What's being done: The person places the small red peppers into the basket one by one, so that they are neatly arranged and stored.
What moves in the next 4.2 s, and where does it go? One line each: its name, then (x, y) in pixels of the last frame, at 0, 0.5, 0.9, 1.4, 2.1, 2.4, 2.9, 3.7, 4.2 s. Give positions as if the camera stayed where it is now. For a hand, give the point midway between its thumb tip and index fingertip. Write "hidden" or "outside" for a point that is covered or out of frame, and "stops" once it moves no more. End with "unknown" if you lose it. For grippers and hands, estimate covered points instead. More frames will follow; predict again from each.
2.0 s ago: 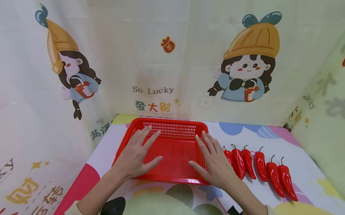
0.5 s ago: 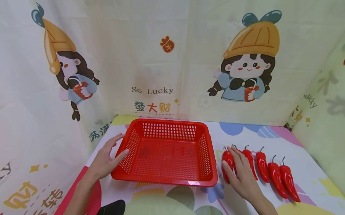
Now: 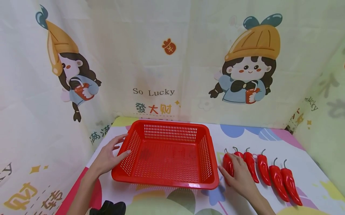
small red pepper: (228, 165) (227, 166) (225, 166) (225, 166) (225, 161) (225, 157) (225, 148) (209, 141) (193, 139)
right hand: (223, 163) (223, 165) (222, 167) (223, 168) (225, 164) (225, 159) (225, 149) (207, 143) (190, 142)

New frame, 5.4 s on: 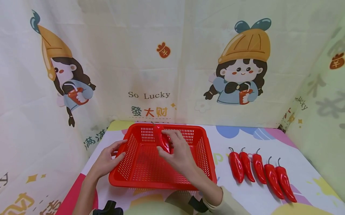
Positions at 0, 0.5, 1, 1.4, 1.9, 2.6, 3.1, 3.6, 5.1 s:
small red pepper: (162, 140) (154, 140) (151, 142) (149, 147) (149, 153) (143, 167) stops
right hand: (159, 142) (150, 141) (147, 143) (146, 149) (148, 155) (144, 158) (148, 153) (156, 148) (188, 150)

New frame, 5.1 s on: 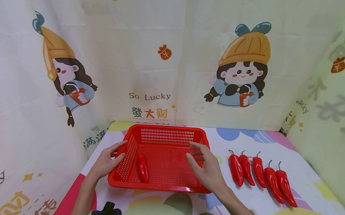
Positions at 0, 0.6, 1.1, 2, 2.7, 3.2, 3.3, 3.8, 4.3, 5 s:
small red pepper: (236, 170) (236, 170) (236, 170) (236, 170) (235, 167) (233, 170) (233, 170) (232, 170) (232, 165) (229, 155)
right hand: (187, 152) (208, 149) (222, 148) (233, 159) (233, 166) (231, 167) (231, 167) (232, 166) (232, 161) (230, 147)

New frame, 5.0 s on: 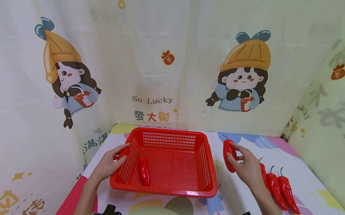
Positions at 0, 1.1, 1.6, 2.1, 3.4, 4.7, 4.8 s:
small red pepper: (230, 155) (204, 148) (191, 148) (175, 150) (161, 159) (153, 170) (153, 170)
right hand: (231, 151) (202, 144) (188, 144) (171, 145) (160, 157) stops

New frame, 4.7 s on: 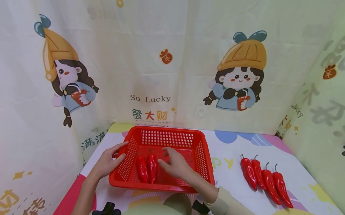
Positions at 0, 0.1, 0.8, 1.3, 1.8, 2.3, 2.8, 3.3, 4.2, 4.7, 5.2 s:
small red pepper: (249, 173) (249, 173) (249, 173) (249, 173) (249, 173) (249, 173) (249, 173) (249, 173) (249, 173) (249, 173) (247, 166)
right hand: (158, 159) (159, 158) (167, 154) (177, 153) (185, 151) (198, 150) (209, 150) (218, 151) (234, 156) (241, 160) (245, 163)

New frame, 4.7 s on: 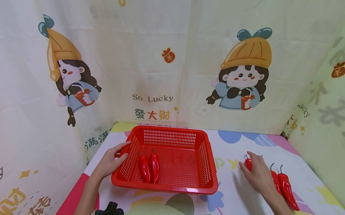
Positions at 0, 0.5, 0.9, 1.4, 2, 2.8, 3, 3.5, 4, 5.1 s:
small red pepper: (250, 166) (251, 167) (253, 171) (250, 173) (248, 174) (245, 170) (243, 169) (238, 165) (232, 161) (217, 155)
right hand: (245, 161) (249, 164) (251, 165) (249, 168) (247, 170) (244, 164) (242, 162) (236, 159) (230, 154) (215, 147)

